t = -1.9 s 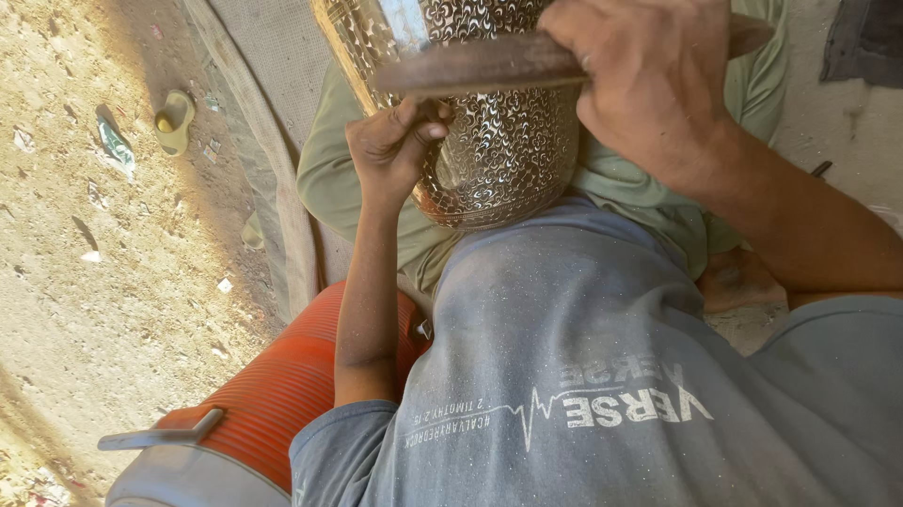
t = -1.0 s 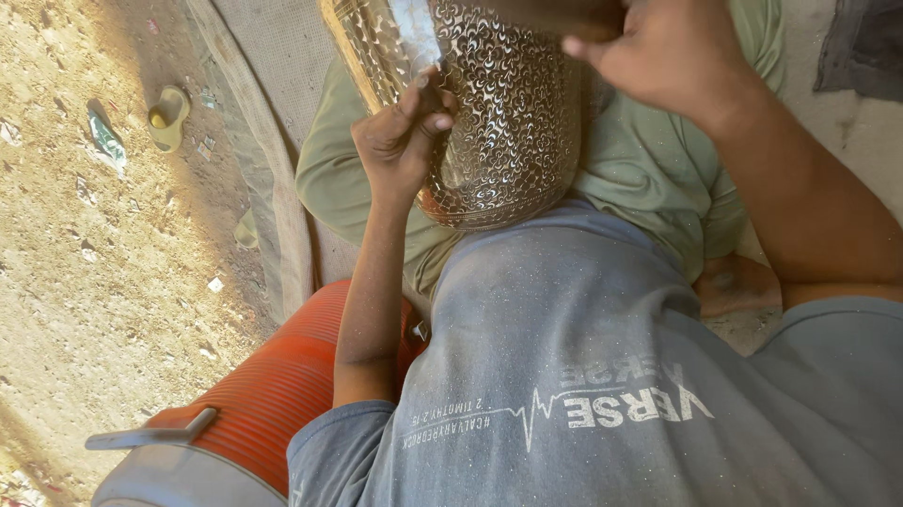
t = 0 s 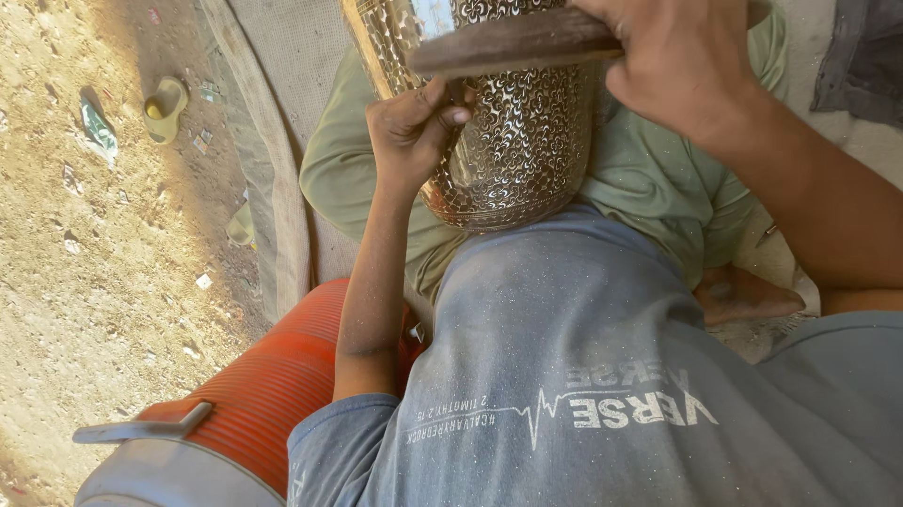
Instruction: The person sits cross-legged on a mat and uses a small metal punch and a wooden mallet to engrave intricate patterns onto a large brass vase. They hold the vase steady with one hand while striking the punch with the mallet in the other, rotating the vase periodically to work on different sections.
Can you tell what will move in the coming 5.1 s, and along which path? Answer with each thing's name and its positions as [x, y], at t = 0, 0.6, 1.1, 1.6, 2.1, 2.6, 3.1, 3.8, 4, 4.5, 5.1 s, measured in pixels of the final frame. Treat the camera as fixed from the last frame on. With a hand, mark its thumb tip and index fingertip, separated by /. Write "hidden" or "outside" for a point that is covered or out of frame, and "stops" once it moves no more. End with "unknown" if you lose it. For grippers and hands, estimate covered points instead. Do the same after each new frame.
wooden mallet stick: [578, 35] [578, 58] [578, 38] [574, 48] [568, 41] [627, 13] [596, 19] [596, 45] [590, 51] [606, 54] [613, 66]
small metal punch: [454, 90] [449, 96] [451, 86] [450, 87] [452, 80] [452, 73] [483, 69] [482, 75] stops
left hand: [468, 105]/[462, 68] [464, 108]/[460, 77] [462, 108]/[454, 71] [461, 107]/[456, 69] [462, 103]/[458, 65] [466, 99]/[453, 57] [488, 86]/[495, 53] [484, 92]/[494, 54] [483, 92]/[494, 57] stops
right hand: [614, 45]/[583, 16] [603, 54]/[583, 43] [601, 54]/[585, 28] [614, 55]/[581, 19] [612, 45]/[583, 22] [588, 44]/[592, 31] [647, 37]/[620, 1] [617, 59]/[616, 16] [619, 57]/[612, 34] [610, 78]/[618, 59] [605, 84]/[619, 59]

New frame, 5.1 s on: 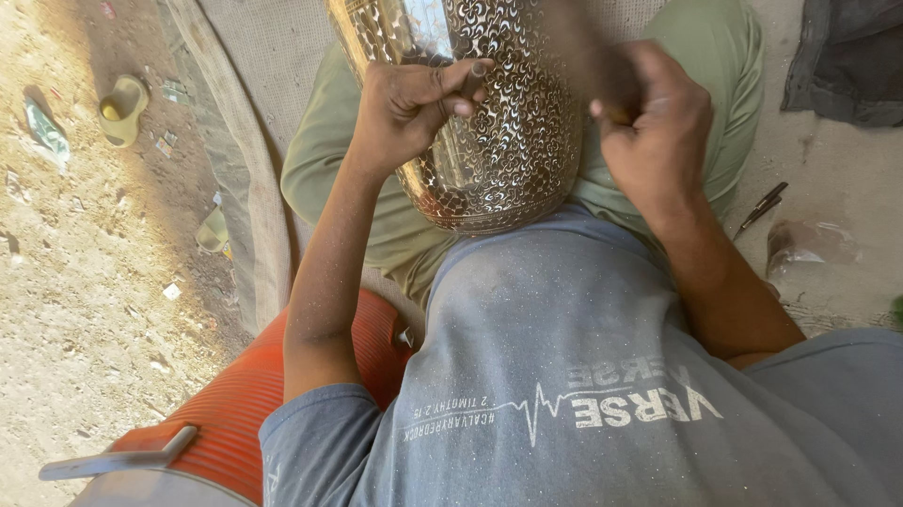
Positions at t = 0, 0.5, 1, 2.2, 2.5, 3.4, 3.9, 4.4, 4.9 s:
wooden mallet stick: [604, 68] [603, 53] [664, 34] [620, 29] [565, 30] [613, 37] [573, 47] [656, 36] [586, 41]
small metal punch: [474, 79] [472, 77] [475, 63] [459, 50] [456, 57] [456, 56] [455, 60] [481, 44] [466, 56]
left hand: [469, 89]/[490, 63] [475, 90]/[487, 61] [480, 87]/[484, 50] [467, 78]/[470, 37] [462, 79]/[465, 40] [460, 81]/[462, 44] [457, 74]/[466, 48] [482, 69]/[493, 29] [470, 77]/[474, 33]
right hand: [595, 85]/[610, 60] [602, 85]/[618, 46] [593, 66]/[619, 22] [600, 51]/[601, 35] [607, 46]/[587, 24] [569, 69]/[592, 24] [616, 55]/[597, 25] [597, 34]/[628, 26] [624, 69]/[613, 47]

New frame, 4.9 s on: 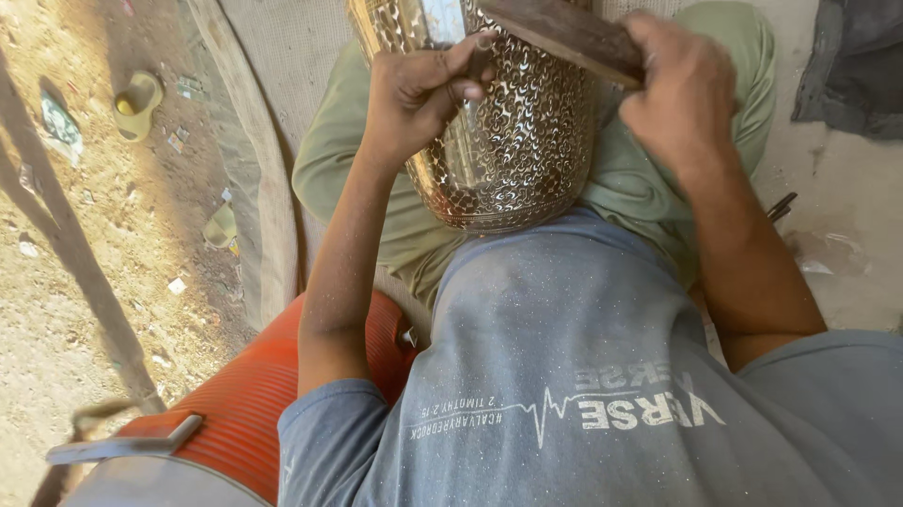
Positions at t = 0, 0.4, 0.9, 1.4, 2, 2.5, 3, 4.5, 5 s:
wooden mallet stick: [600, 46] [613, 29] [593, 31] [612, 51] [600, 60] [619, 63] [612, 67] [661, 65] [693, 68]
small metal punch: [481, 56] [480, 54] [480, 59] [484, 62] [485, 62] [484, 60] [509, 66] [513, 61] [537, 47]
engraved brass vase: [494, 107] [492, 106] [491, 107] [490, 108] [489, 109] [487, 109] [487, 108] [479, 104] [496, 82]
left hand: [484, 78]/[491, 34] [488, 80]/[492, 37] [483, 79]/[495, 41] [485, 81]/[496, 47] [484, 82]/[499, 45] [482, 74]/[498, 49] [508, 70]/[524, 59] [503, 86]/[518, 50] [524, 80]/[541, 33]
right hand: [636, 75]/[626, 53] [608, 53]/[605, 9] [610, 62]/[613, 12] [608, 75]/[617, 36] [618, 88]/[616, 57] [611, 97]/[629, 43] [630, 83]/[629, 75] [625, 106]/[647, 68] [656, 96]/[675, 48]

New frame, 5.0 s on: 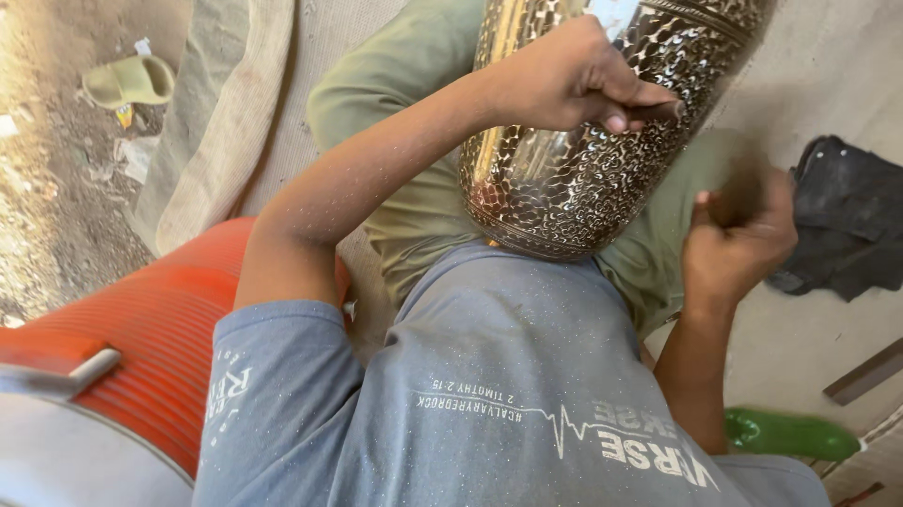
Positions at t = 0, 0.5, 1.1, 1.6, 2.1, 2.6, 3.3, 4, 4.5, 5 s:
wooden mallet stick: [739, 190] [790, 168] [716, 142] [763, 195] [677, 152] [725, 100] [807, 54] [717, 62] [735, 85] [693, 88]
small metal punch: [657, 111] [671, 105] [662, 125] [651, 125] [633, 56] [636, 55] [664, 44] [661, 35] [636, 61] [630, 62]
engraved brass vase: [600, 120] [612, 94] [595, 115] [594, 110] [583, 92] [579, 80] [599, 64] [595, 61] [578, 86] [582, 98]
left hand: [624, 132]/[673, 103] [642, 127]/[694, 99] [635, 139]/[681, 119] [628, 139]/[662, 124] [613, 89]/[650, 40] [613, 87]/[669, 41] [635, 80]/[692, 27] [633, 75]/[684, 21] [620, 80]/[668, 46] [610, 86]/[650, 57]
right hand: [694, 195]/[739, 169] [705, 190]/[773, 149] [694, 182]/[716, 151] [691, 186]/[744, 176] [623, 190]/[680, 171] [684, 145]/[747, 104] [720, 114]/[755, 74] [708, 110]/[735, 90] [701, 131]/[731, 111] [705, 121]/[712, 118]

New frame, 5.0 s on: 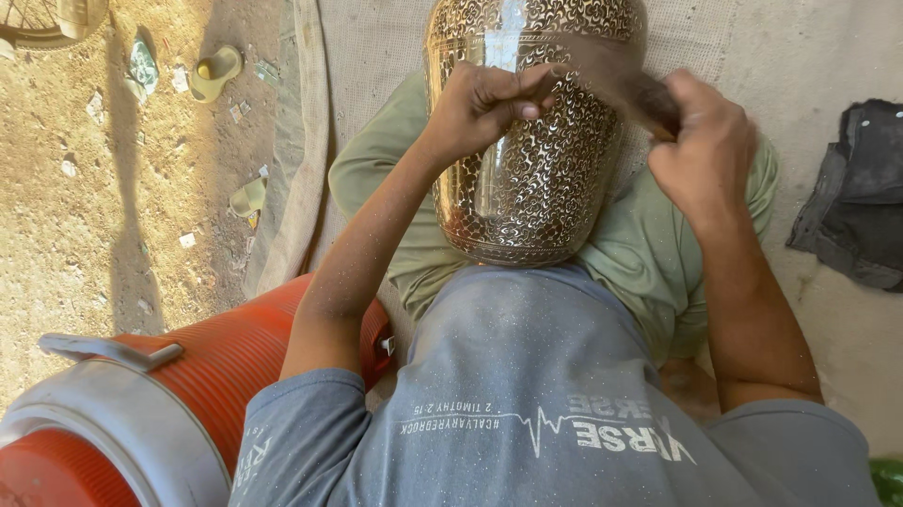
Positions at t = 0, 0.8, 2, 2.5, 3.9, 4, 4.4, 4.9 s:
wooden mallet stick: [635, 92] [790, 88] hidden hidden [633, 21] [643, 36] [644, 21] [630, 55]
small metal punch: [546, 85] [449, 46] [380, 71] [428, 61] [534, 58] [532, 60] [527, 63] [520, 66]
left hand: [540, 108]/[558, 76] [471, 72]/[461, 42] [408, 94]/[379, 52] [455, 89]/[436, 50] [538, 90]/[540, 44] [538, 89]/[540, 46] [529, 91]/[535, 48] [523, 91]/[533, 50]
right hand: [661, 117]/[660, 112] [697, 120]/[756, 62] unknown

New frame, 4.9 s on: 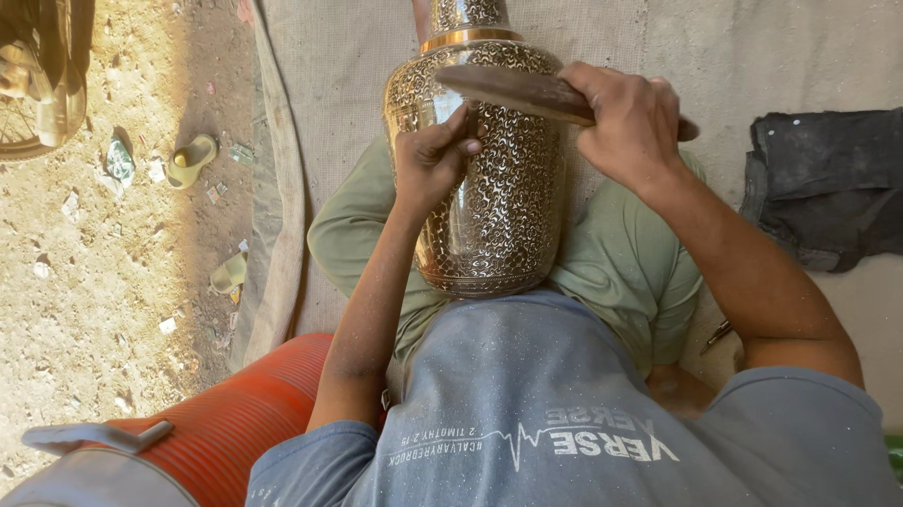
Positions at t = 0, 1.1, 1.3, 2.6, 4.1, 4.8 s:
wooden mallet stick: [562, 101] [560, 84] [556, 85] [551, 66] [573, 52] [571, 96]
right hand: [577, 109]/[564, 95] [572, 111]/[565, 96] [574, 111]/[567, 96] [573, 98]/[558, 71] [571, 112]/[569, 88] [591, 108]/[583, 107]

